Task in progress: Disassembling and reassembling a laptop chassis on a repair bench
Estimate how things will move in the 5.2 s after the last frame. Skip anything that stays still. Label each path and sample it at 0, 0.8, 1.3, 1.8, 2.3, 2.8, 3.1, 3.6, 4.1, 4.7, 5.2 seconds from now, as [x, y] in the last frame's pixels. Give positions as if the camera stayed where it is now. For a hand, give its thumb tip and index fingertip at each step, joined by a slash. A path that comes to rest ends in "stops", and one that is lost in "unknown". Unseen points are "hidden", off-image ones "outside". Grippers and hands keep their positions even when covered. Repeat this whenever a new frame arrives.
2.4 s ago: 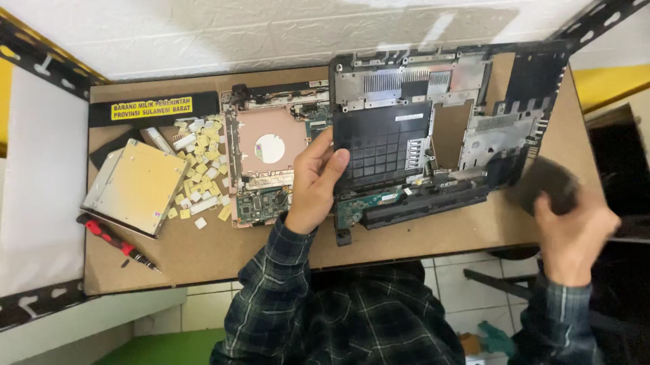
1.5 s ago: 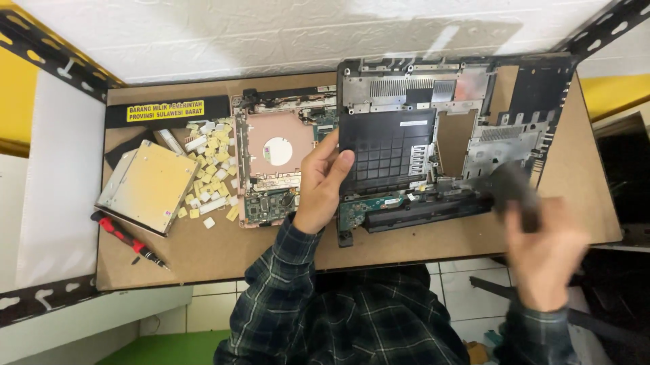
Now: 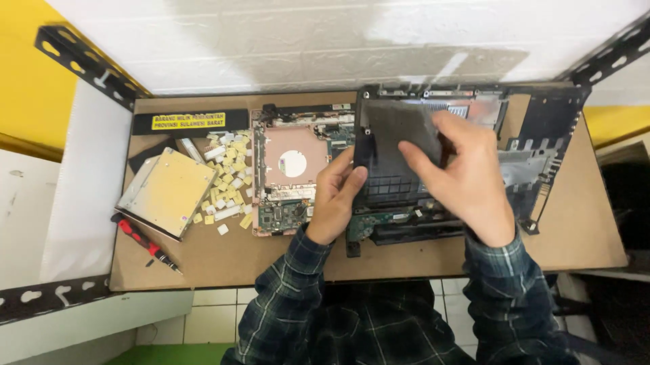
dark gray foam sponge: [402, 136] [393, 162] [395, 126] [374, 142] [370, 158] [383, 159] [503, 114] [588, 119] [552, 126] [560, 118] [420, 117]
right hand: [403, 142]/[419, 144] [405, 163]/[395, 147] [397, 121]/[428, 145] [382, 142]/[390, 164] [385, 151]/[391, 174] [388, 153]/[398, 180] [508, 112]/[530, 101] [595, 118]/[610, 126] [559, 122]/[573, 148] [566, 113]/[585, 149] [410, 134]/[415, 133]

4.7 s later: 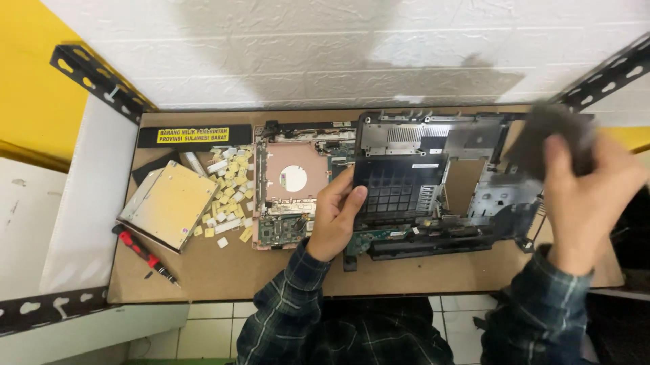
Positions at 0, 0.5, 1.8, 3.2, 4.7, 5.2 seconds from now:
dark gray foam sponge: [550, 142] [415, 139] [433, 164] [475, 212] [569, 180] [647, 214]
right hand: [556, 137]/[574, 172] [406, 155]/[411, 154] [439, 173]/[438, 175] [478, 212]/[485, 228] [574, 188]/[571, 174] outside

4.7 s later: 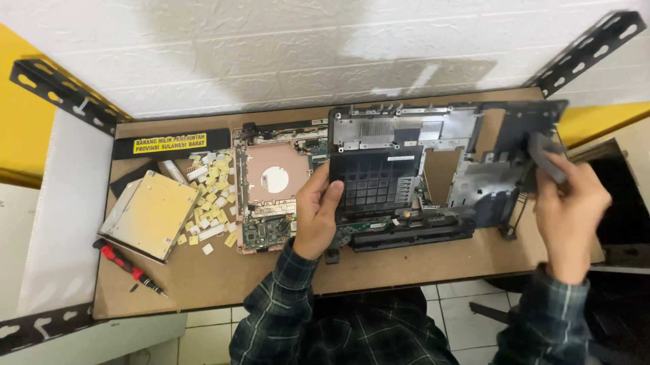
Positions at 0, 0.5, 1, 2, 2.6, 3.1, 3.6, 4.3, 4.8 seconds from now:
black laptop bottom case: [439, 174] [436, 166] [427, 144] [415, 136] [436, 145] [438, 184] [444, 185] [440, 182] [434, 185]
dark gray foam sponge: [543, 162] [620, 190] [543, 188] [573, 220] [581, 230] [569, 192] [536, 199] [542, 215] [355, 154]
left hand: [340, 181]/[348, 157] [332, 177]/[341, 156] [310, 175]/[307, 151] [308, 172]/[305, 149] [309, 172]/[310, 147] [328, 179]/[327, 157] [338, 177]/[343, 159] [533, 241]/[536, 182] [352, 164]/[337, 162]
right hand: [548, 170]/[545, 156] [640, 200]/[625, 205] [544, 197]/[548, 193] [549, 217]/[567, 217] [566, 238]/[614, 251] [559, 198]/[540, 190] [528, 201]/[542, 186] [547, 221]/[549, 189] [550, 201]/[544, 164]

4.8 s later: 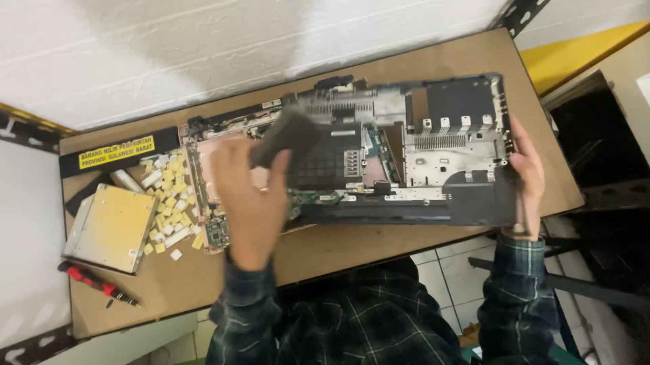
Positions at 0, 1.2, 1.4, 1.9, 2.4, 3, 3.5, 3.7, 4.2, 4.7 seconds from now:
black laptop bottom case: [396, 154] [336, 148] [334, 148] [347, 158] [381, 165] [394, 183] stops
dark gray foam sponge: [287, 138] [204, 172] [199, 173] [233, 171] [267, 158] [225, 181] [258, 218] [266, 218] stops
left hand: [284, 151]/[270, 150] [200, 178]/[182, 190] [196, 178]/[178, 189] [223, 177]/[205, 190] [254, 166]/[254, 168] [198, 215]/[200, 184] [270, 217]/[274, 221] [274, 222]/[281, 222] [277, 219]/[287, 214] [275, 224]/[288, 213]
right hand: [513, 155]/[508, 114] [484, 194]/[481, 157] [478, 194]/[479, 157] [489, 166]/[446, 144] [495, 159]/[484, 163] [483, 171]/[475, 173] [476, 173]/[470, 175] [476, 171]/[472, 177] [479, 174]/[476, 182] [473, 172]/[468, 180]

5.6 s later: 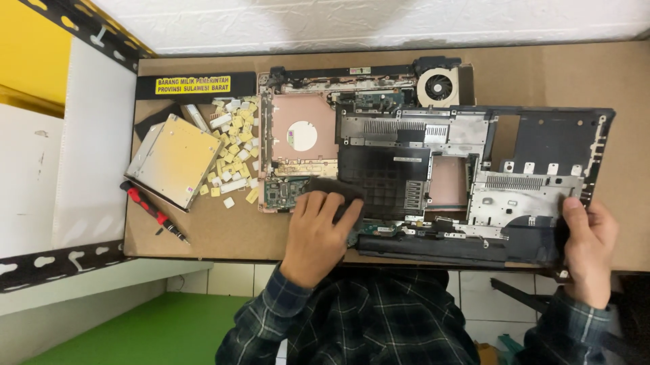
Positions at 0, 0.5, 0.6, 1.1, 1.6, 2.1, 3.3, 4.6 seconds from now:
dark gray foam sponge: [335, 197] [333, 199] [339, 199] [372, 206] [375, 206] [400, 221] [378, 195] [353, 193]
left hand: [332, 210]/[357, 201] [330, 217]/[354, 205] [339, 205]/[357, 201] [385, 210]/[392, 212] [364, 222]/[385, 208] [418, 231]/[424, 221] [401, 201]/[403, 194] [446, 217]/[444, 217]

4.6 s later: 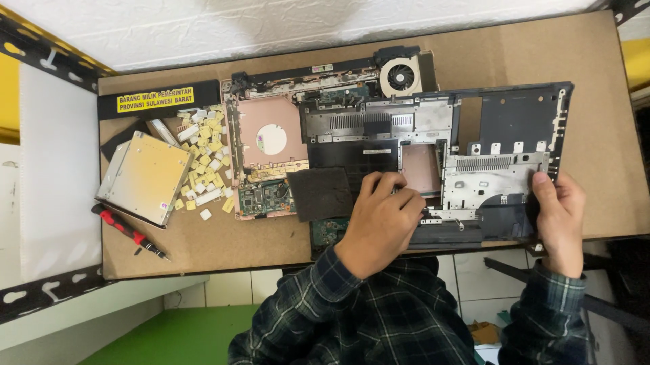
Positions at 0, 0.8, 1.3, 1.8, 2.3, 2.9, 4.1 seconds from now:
left hand: [416, 206]/[414, 206] [410, 211]/[426, 208] [406, 211]/[419, 211] [415, 201]/[412, 209] [396, 212]/[427, 204] [403, 194]/[423, 206] [418, 203]/[427, 221]
right hand: [540, 174]/[527, 177] [541, 173]/[531, 186] [540, 173]/[533, 189] [542, 174]/[529, 181] [542, 174]/[532, 187] [543, 173]/[541, 194] [542, 173]/[532, 186]

